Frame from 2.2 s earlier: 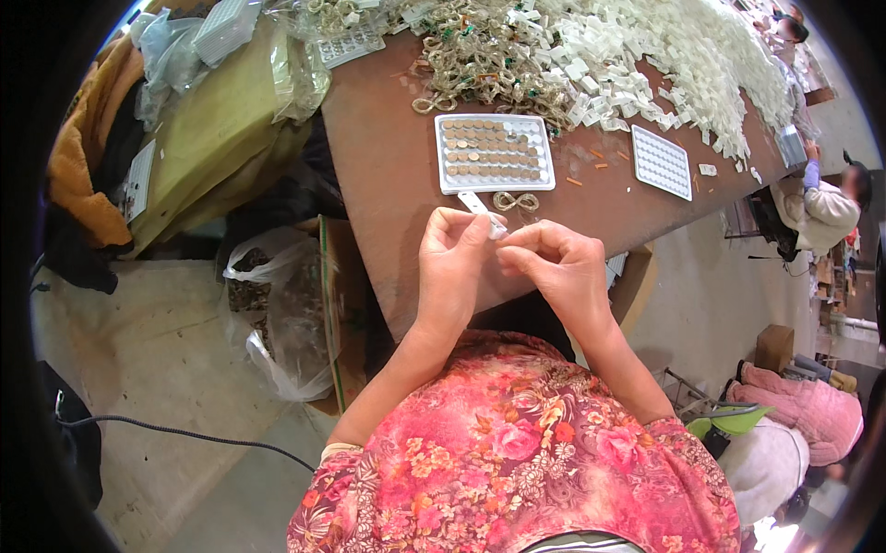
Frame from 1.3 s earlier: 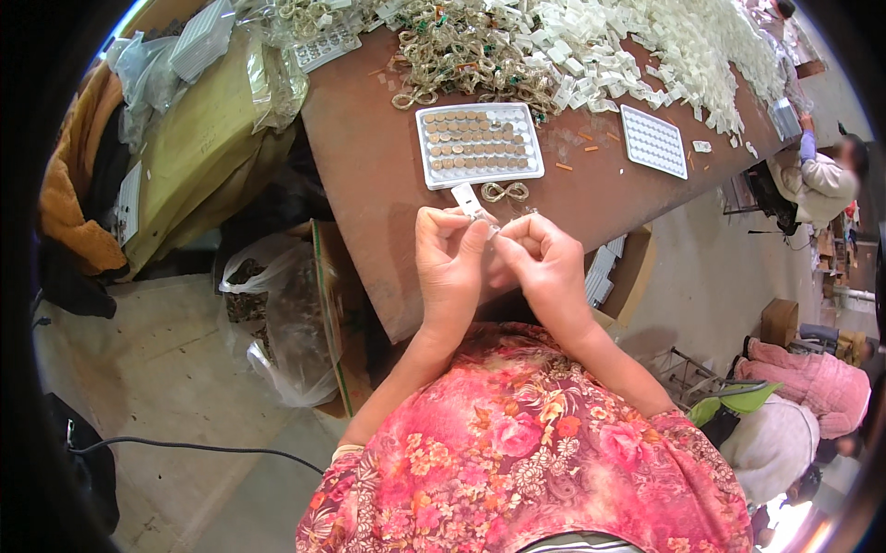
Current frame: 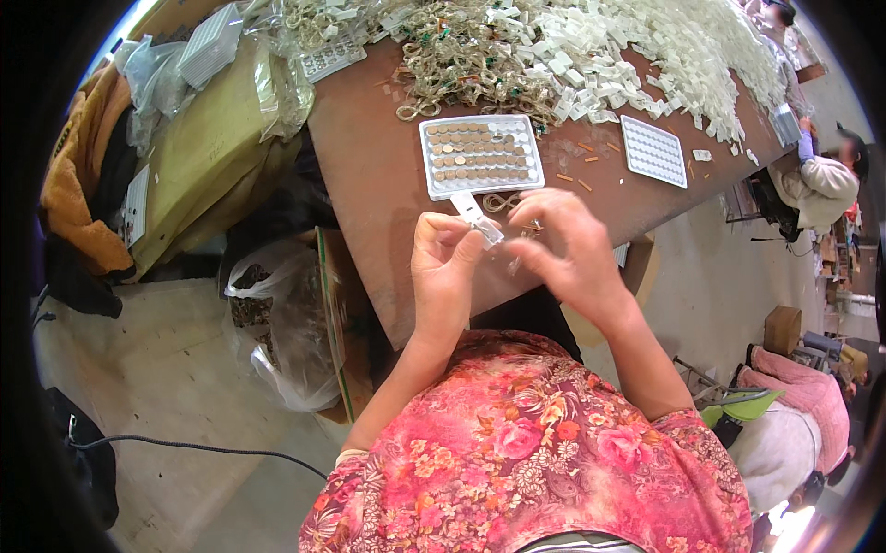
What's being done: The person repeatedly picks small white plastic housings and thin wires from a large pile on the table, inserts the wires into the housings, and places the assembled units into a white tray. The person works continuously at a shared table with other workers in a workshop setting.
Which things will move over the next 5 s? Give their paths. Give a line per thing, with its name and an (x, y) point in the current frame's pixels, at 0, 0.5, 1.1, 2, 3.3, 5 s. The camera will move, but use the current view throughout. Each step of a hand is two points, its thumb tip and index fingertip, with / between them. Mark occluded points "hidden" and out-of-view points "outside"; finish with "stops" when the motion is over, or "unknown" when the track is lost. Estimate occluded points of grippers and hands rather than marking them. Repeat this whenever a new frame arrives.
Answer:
white plastic hinged housing: (479, 220) (476, 221) (491, 223) (493, 219) (458, 219) (465, 196)
coiled LED wire bundle: (514, 263) (529, 291) (533, 294) hidden (491, 270) (481, 255)
left hand: (474, 232)/(461, 226) (484, 241)/(462, 233) (492, 241)/(476, 232) (492, 234)/(479, 221) (450, 224)/(456, 222) (453, 207)/(456, 197)
right hand: (521, 239)/(530, 219) (512, 261)/(513, 260) (513, 263)/(515, 254) (510, 263)/(512, 251) (514, 242)/(515, 224) (512, 141)/(504, 134)

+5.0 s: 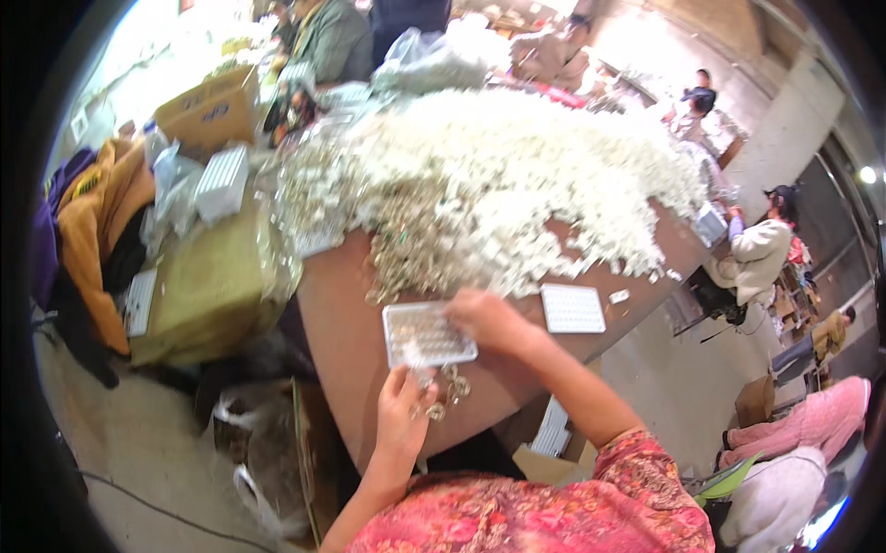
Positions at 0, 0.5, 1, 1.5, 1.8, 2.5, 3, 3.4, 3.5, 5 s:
right hand: (454, 319)/(448, 314) (443, 350)/(440, 341) (430, 378)/(429, 370) (442, 383)/(436, 376) (435, 382)/(428, 373) (463, 340)/(458, 331) (460, 334)/(458, 329) (466, 330)/(459, 327) (471, 327)/(464, 323) (438, 380)/(433, 358)

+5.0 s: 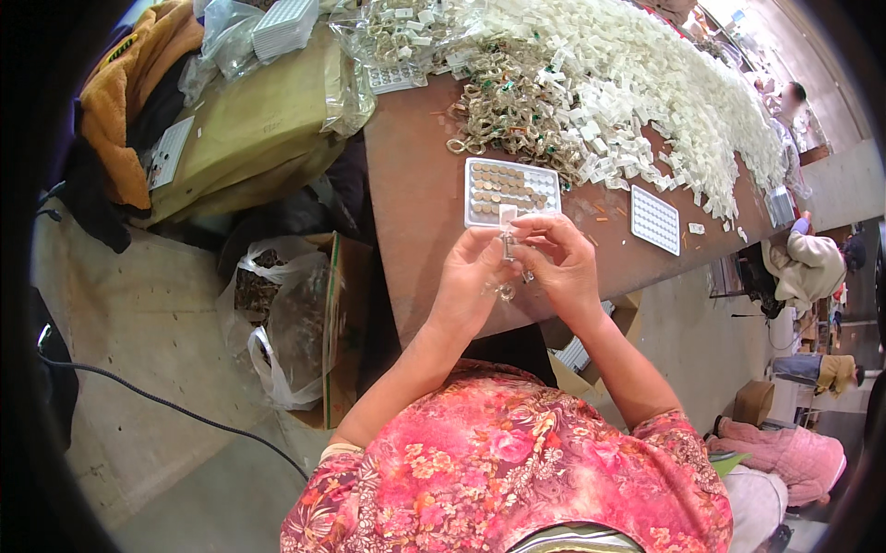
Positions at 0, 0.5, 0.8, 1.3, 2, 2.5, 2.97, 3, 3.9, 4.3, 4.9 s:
white plastic hinged housing: (508, 235) (526, 255) (517, 260) (511, 253) (504, 244) (509, 239) (516, 244) (517, 244) (518, 249) (532, 258) hidden
coiled LED wire bundle: (501, 290) (513, 305) (515, 307) (525, 315) (522, 282) (522, 282) (527, 284) (528, 284) (526, 286) (540, 283) hidden
left hand: (494, 240)/(501, 232) (506, 247)/(524, 238) (498, 242)/(529, 240) (511, 253)/(534, 250) (487, 243)/(492, 229) (495, 240)/(498, 225) (497, 237)/(509, 228) (497, 238)/(510, 229) (500, 240)/(515, 234) (525, 266)/(532, 258) (451, 150)/(448, 126)
right hand: (517, 250)/(519, 222) (529, 247)/(531, 232) (524, 274)/(521, 250) (534, 276)/(538, 257) (604, 208)/(600, 204) (593, 204)/(593, 198) (536, 238)/(523, 225) (537, 241)/(522, 224) (534, 245)/(539, 240) (563, 236)/(565, 223) (578, 258)/(578, 252)

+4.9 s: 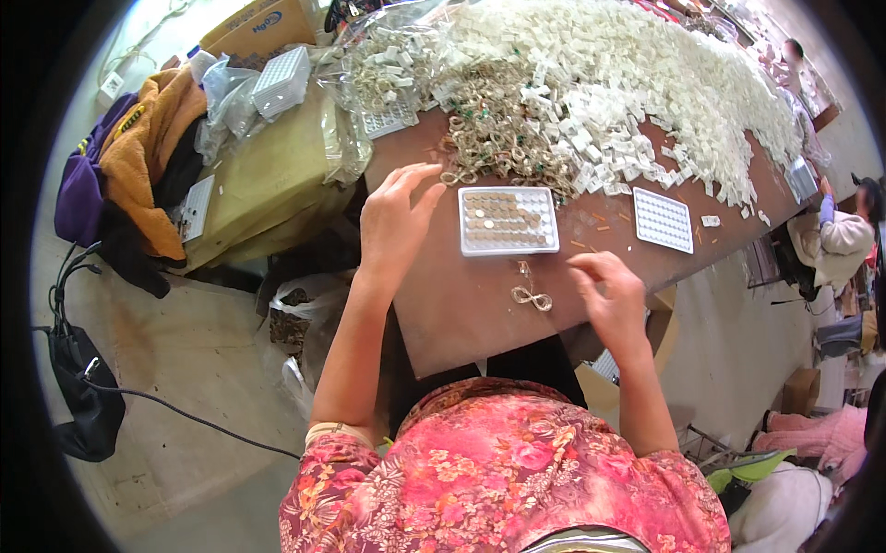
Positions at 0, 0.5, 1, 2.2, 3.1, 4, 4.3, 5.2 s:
coiled LED wire bundle: (532, 297) (532, 297) (547, 285) hidden hidden (532, 309) (534, 322) (554, 318)
white plastic hinged housing: hidden hidden hidden hidden (546, 91) (513, 260) (527, 270) (535, 273)
left hand: (438, 186)/(433, 163) (503, 276)/(505, 257) (500, 263)/(501, 256) (543, 207)/(537, 198) (549, 124)/(544, 113) (512, 279)/(503, 267) (518, 293)/(515, 277) (528, 294)/(523, 279)
right hand: (577, 273)/(577, 266) (524, 275)/(524, 271) (525, 290)/(516, 289) (573, 276)/(581, 270) (583, 281)/(587, 272) (526, 283)/(520, 276) (532, 299)/(525, 294) (539, 297)/(537, 280)

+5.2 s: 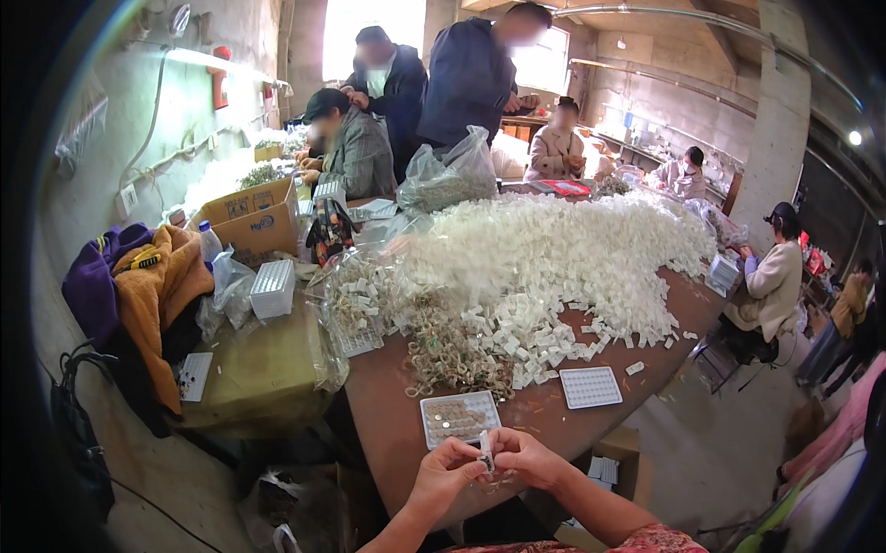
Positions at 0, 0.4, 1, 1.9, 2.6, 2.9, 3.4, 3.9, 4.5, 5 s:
coiled LED wire bundle: (504, 477) (500, 479) (500, 442) (503, 446) (502, 455) (500, 455) (498, 456) (496, 457) (474, 482) (471, 481)
white plastic hinged housing: (486, 451) (487, 455) (469, 421) (472, 427) (472, 424) (473, 424) (478, 428) (470, 433) (458, 442) (456, 441)
left hand: (483, 467)/(478, 456) (485, 472)/(479, 461) (465, 418)/(458, 420) (469, 423)/(465, 426) (471, 427)/(465, 427) (473, 432)/(463, 430) (473, 437)/(464, 433) (459, 436)/(463, 432) (450, 448)/(449, 444) (447, 447)/(451, 440)
right hand: (492, 466)/(489, 456) (488, 460)/(483, 457) (490, 436)/(494, 433) (486, 441)/(488, 442) (487, 447)/(490, 450) (488, 447)/(491, 445) (493, 448)/(493, 446) (479, 457)/(480, 455) (495, 411)/(492, 404) (480, 405)/(478, 401)

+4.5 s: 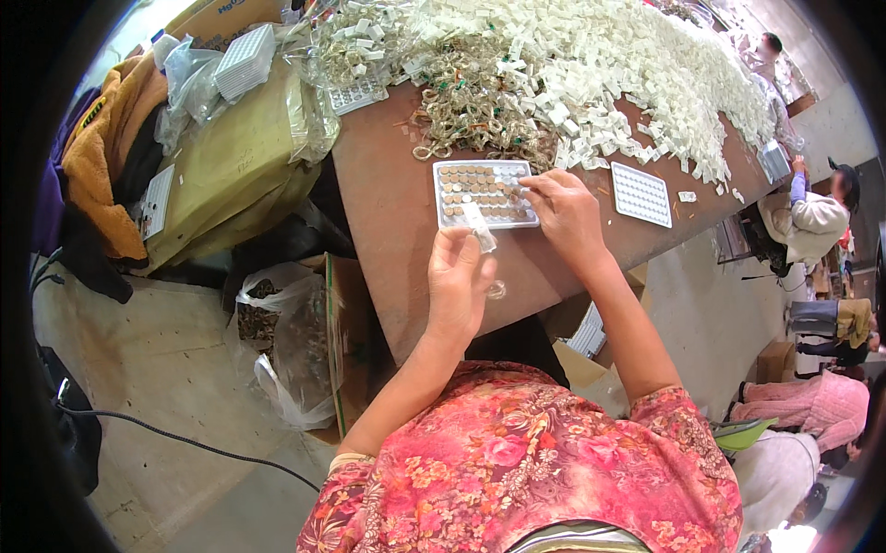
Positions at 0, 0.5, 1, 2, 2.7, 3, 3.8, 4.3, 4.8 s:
coiled LED wire bundle: (494, 289) (490, 286) (490, 282) (492, 288) (487, 282) (490, 288) (497, 299) (502, 290) (520, 285)
white plastic hinged housing: (480, 229) (476, 228) (478, 226) (484, 222) (478, 228) (487, 232) (503, 241) (498, 249) (518, 257)
left hand: (469, 237)/(467, 230) (464, 234)/(470, 225) (462, 233)/(467, 225) (470, 234)/(477, 227) (464, 232)/(468, 224) (475, 236)/(478, 228) (483, 243)/(494, 232) (477, 236)/(502, 226) (503, 250)/(524, 245)
right hand: (531, 193)/(528, 184) (510, 183)/(508, 176) (507, 217)/(502, 207) (493, 247)/(483, 234) (502, 200)/(500, 191) (499, 233)/(496, 221) (498, 231)/(498, 218) (502, 259)/(497, 234) (523, 267)/(517, 243)

